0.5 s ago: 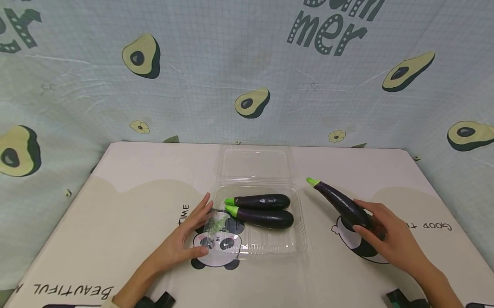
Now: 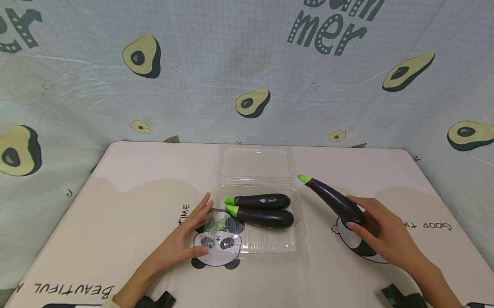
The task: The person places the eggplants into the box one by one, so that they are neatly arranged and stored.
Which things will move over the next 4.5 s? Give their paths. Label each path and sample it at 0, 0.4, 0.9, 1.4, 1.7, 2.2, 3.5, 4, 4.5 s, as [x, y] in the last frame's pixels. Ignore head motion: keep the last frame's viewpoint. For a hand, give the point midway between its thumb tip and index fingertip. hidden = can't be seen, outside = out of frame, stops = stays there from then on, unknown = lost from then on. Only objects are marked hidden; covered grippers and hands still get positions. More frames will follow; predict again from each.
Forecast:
dark purple eggplant with green stem: [337, 202] [327, 202] [314, 202] [295, 207] [285, 211] [272, 221] [261, 234] [256, 237] [255, 237]
right hand: [346, 213] [336, 212] [324, 214] [305, 218] [296, 221] [286, 230] [273, 236] [270, 238] [269, 234]

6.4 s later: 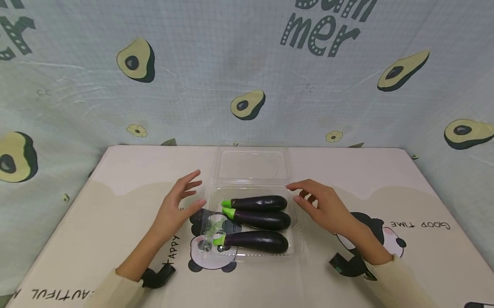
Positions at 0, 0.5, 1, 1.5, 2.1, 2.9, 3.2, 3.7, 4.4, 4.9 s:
clear plastic clamshell box with hinged lid: [252, 205] [252, 205] [252, 205] [252, 204] [252, 198] [252, 190] [252, 191] [252, 197] [251, 206] [252, 214]
left hand: [199, 186] [206, 168] [211, 165] [209, 160] [203, 155] [202, 154] [198, 156] [194, 162] [192, 183] [191, 195]
right hand: [288, 194] [296, 174] [289, 171] [289, 168] [294, 164] [301, 160] [302, 164] [303, 171] [308, 184] [309, 194]

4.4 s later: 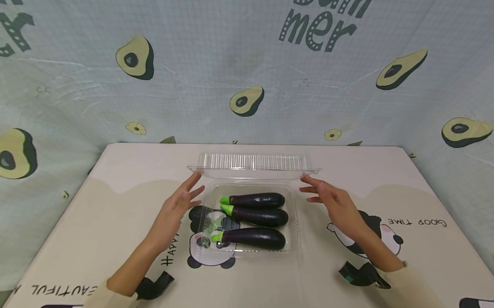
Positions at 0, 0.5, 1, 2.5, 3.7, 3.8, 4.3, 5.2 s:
clear plastic clamshell box with hinged lid: [250, 204] [250, 211] [250, 213] [251, 219] stops
left hand: [192, 180] [190, 192] [190, 200] [191, 217] [200, 231] stops
right hand: [306, 182] [307, 192] [308, 197] [301, 217] [302, 229] stops

